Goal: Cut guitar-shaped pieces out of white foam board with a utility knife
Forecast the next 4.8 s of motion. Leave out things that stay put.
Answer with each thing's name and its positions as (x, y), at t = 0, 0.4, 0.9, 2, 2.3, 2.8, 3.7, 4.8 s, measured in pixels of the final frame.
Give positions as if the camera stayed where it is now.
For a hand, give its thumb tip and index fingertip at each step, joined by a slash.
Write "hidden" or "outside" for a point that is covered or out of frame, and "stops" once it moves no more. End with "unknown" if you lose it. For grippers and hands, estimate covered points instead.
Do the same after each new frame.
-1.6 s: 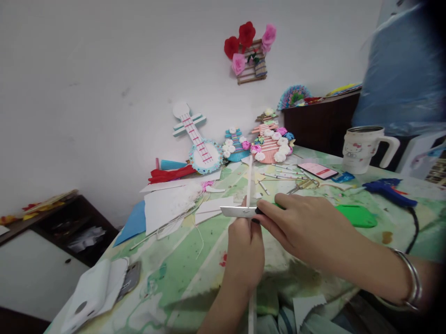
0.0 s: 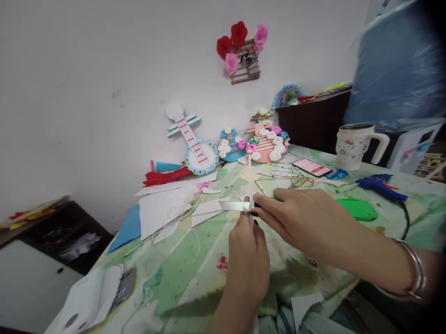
green and black utility knife: (298, 208) (303, 205) (301, 207) (302, 209) (302, 212) (312, 210) (313, 203) (308, 190)
left hand: (254, 223)/(264, 221) (253, 224)/(256, 207) (254, 224)/(259, 209) (254, 231)/(255, 210) (257, 235)/(254, 209) (258, 235)/(252, 208) (255, 234)/(248, 206) (254, 234)/(247, 205)
right hand: (258, 211)/(265, 209) (264, 208)/(270, 206) (263, 210)/(268, 209) (262, 211)/(267, 211) (263, 215)/(266, 213) (274, 211)/(271, 203) (275, 204)/(275, 198) (274, 192)/(275, 189)

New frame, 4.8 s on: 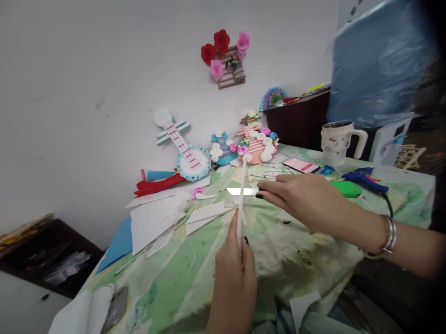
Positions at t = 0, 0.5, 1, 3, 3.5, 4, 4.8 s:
green and black utility knife: (294, 190) (294, 188) (293, 185) (253, 176) stops
guitar-shaped white foam board: (240, 221) (241, 220) (241, 220) (230, 233) stops
left hand: (245, 240)/(237, 209) (245, 240)/(237, 210) (244, 242)/(237, 214) (227, 181)/(227, 189) (232, 181)/(230, 187) (230, 181)/(228, 187) (228, 181)/(226, 187)
right hand: (262, 195)/(263, 191) (262, 190)/(264, 188) (260, 185)/(270, 192) (240, 174)/(248, 179) (239, 172)/(246, 180) (238, 173)/(245, 179) (241, 174)/(248, 181)

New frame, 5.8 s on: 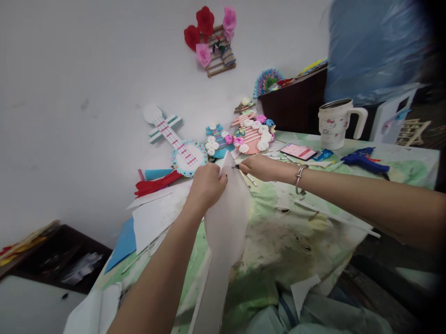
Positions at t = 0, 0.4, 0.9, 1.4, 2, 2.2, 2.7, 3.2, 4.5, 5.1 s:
green and black utility knife: (251, 169) (251, 169) (252, 171) (254, 174) (269, 188) (271, 189) (272, 200) (277, 207) (244, 128) (231, 163)
guitar-shaped white foam board: (226, 225) (227, 223) (227, 226) (228, 225) (228, 225) (228, 226) (227, 228) (228, 227) (194, 173) (199, 198)
left hand: (221, 174)/(219, 183) (221, 173)/(220, 182) (222, 174)/(221, 181) (223, 174)/(221, 182) (221, 174)/(221, 183) (223, 174)/(222, 182) (221, 174)/(221, 183) (222, 174)/(222, 182) (142, 185)/(105, 166) (188, 189)/(189, 202)
right hand: (239, 167)/(246, 175) (242, 168)/(245, 175) (244, 169)/(248, 179) (245, 170)/(248, 181) (247, 176)/(249, 188) (248, 180)/(250, 190) (249, 186)/(252, 198) (251, 198)/(256, 209) (214, 122)/(226, 130) (189, 175)/(201, 167)

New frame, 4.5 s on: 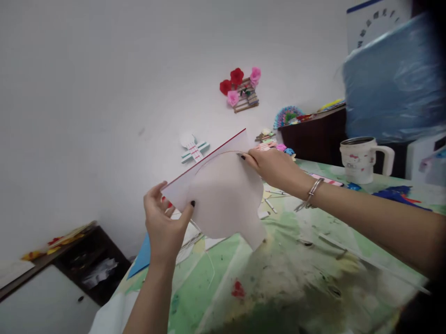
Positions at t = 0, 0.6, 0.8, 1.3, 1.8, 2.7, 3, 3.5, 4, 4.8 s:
green and black utility knife: (268, 162) (257, 190) (262, 192) (268, 193) (265, 197) (277, 194) (272, 192) (287, 195) (269, 201) (263, 193)
guitar-shaped white foam board: (226, 195) (227, 217) (237, 228) (243, 236) (244, 239) (243, 238) (245, 239) (243, 234) (242, 230) (242, 225)
red-edged white foam board offcut: hidden hidden hidden hidden hidden hidden hidden (221, 226) (199, 247) (202, 256)
left hand: (190, 200)/(168, 183) (219, 208)/(218, 220) (228, 213)/(228, 225) (232, 220)/(233, 230) (232, 222)/(233, 233) (232, 227)/(231, 243) (235, 229)/(235, 245) (229, 233)/(229, 248) (208, 238)/(215, 239) (220, 221)/(217, 211)
right hand: (245, 156)/(253, 162) (223, 196)/(230, 190) (229, 198)/(234, 191) (236, 201)/(244, 196) (234, 206)/(242, 201) (244, 201)/(250, 197) (240, 198)/(248, 195) (262, 194)/(271, 196) (248, 199)/(253, 199) (243, 191)/(249, 194)

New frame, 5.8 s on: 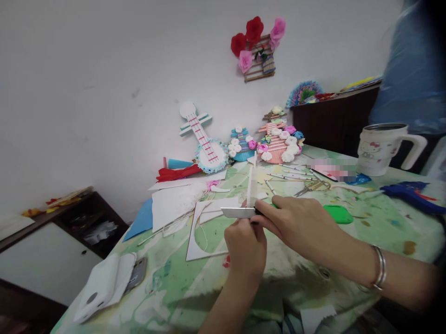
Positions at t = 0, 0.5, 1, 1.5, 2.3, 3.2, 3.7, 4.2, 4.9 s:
green and black utility knife: (287, 213) (297, 209) (299, 207) (294, 201) (296, 186) (283, 176) (285, 177) (295, 159) (286, 181)
guitar-shaped white foam board: (249, 197) (252, 196) (250, 195) (252, 194) (255, 195) (255, 197) (256, 201) (238, 202) (239, 196)
left hand: (249, 219)/(257, 228) (249, 215)/(255, 225) (249, 213)/(255, 217) (251, 214)/(254, 210) (254, 217)/(255, 214) (252, 217)/(251, 210) (252, 220)/(250, 214) (217, 219)/(215, 215) (222, 202)/(219, 197)
right hand: (256, 218)/(266, 213) (262, 217)/(274, 209) (261, 210)/(274, 206) (259, 203)/(272, 201) (263, 184)/(275, 187) (262, 173)/(272, 178) (266, 171)/(271, 183) (278, 146)/(276, 162) (265, 180)/(272, 178)

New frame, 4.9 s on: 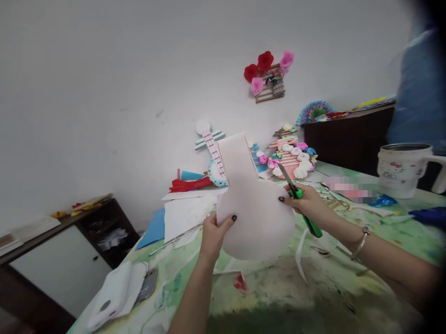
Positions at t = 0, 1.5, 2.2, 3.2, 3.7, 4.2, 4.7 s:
green and black utility knife: (300, 199) (302, 220) (300, 216) (320, 198) (309, 212) (311, 219) (309, 220)
guitar-shaped white foam board: (252, 212) (259, 203) (264, 203) (245, 211) (252, 223) (257, 226) (258, 226)
left hand: (235, 217)/(232, 211) (251, 229)/(249, 217) (255, 231)/(254, 218) (239, 219)/(237, 214) (231, 217)/(231, 214) (230, 197)/(229, 196) (225, 198)/(223, 195)
right hand: (279, 198)/(285, 195) (270, 220)/(273, 210) (269, 212)/(275, 211) (297, 189)/(295, 187) (283, 204)/(283, 194) (290, 214)/(295, 212) (287, 214)/(293, 212)

